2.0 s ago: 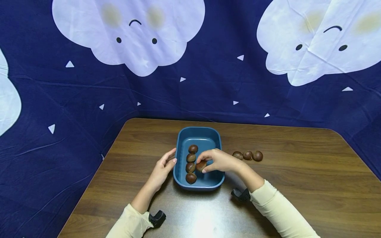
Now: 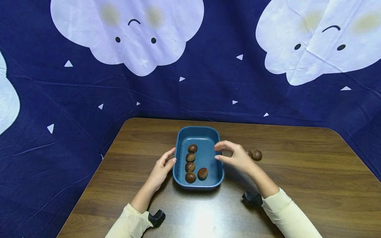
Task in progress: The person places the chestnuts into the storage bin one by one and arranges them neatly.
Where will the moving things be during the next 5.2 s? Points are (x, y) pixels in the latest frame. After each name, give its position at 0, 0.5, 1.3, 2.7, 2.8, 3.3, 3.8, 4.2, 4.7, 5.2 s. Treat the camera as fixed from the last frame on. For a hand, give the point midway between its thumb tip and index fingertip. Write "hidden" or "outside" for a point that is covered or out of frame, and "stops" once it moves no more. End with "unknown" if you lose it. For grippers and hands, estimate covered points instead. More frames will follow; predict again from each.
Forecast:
brown chestnut: (257, 155) (257, 155) (257, 155) (251, 148) (249, 147) (229, 143) (209, 146) (202, 152) (201, 161) (201, 163)
right hand: (215, 153) (237, 150) (256, 152) (250, 147) (247, 146) (227, 144) (207, 147) (201, 154) (199, 163) (199, 164)

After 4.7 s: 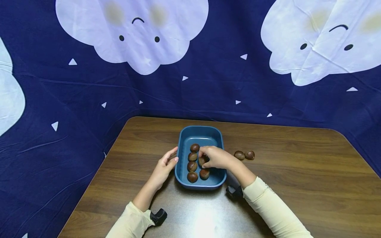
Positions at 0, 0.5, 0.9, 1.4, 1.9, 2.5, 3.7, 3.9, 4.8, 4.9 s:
brown chestnut: (249, 155) (249, 155) (249, 155) (249, 155) (249, 155) (249, 155) (250, 153) (250, 152) (227, 139) (221, 139)
right hand: (202, 163) (201, 164) (199, 159) (204, 149) (227, 143) (247, 146) (249, 152) (249, 151) (225, 140) (220, 139)

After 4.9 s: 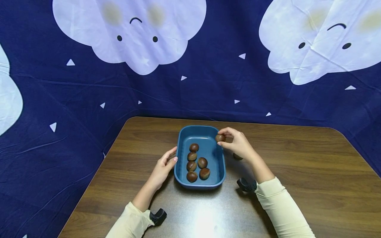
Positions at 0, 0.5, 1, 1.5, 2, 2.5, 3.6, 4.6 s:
brown chestnut: (220, 138) (204, 143) (201, 149) (202, 153) stops
brown chestnut: (238, 156) (238, 156) (238, 156) (238, 156) (238, 156) hidden (238, 154) (222, 135)
right hand: (219, 139) (202, 144) (199, 151) (199, 155) (198, 152) (205, 145) (237, 155) (220, 136)

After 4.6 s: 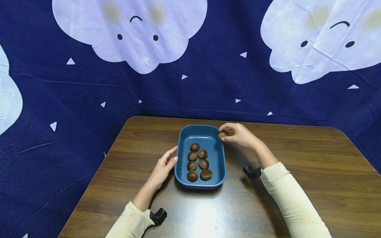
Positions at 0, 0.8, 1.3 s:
brown chestnut: (223, 135) (203, 141) (203, 144)
right hand: (221, 135) (201, 142) (201, 146)

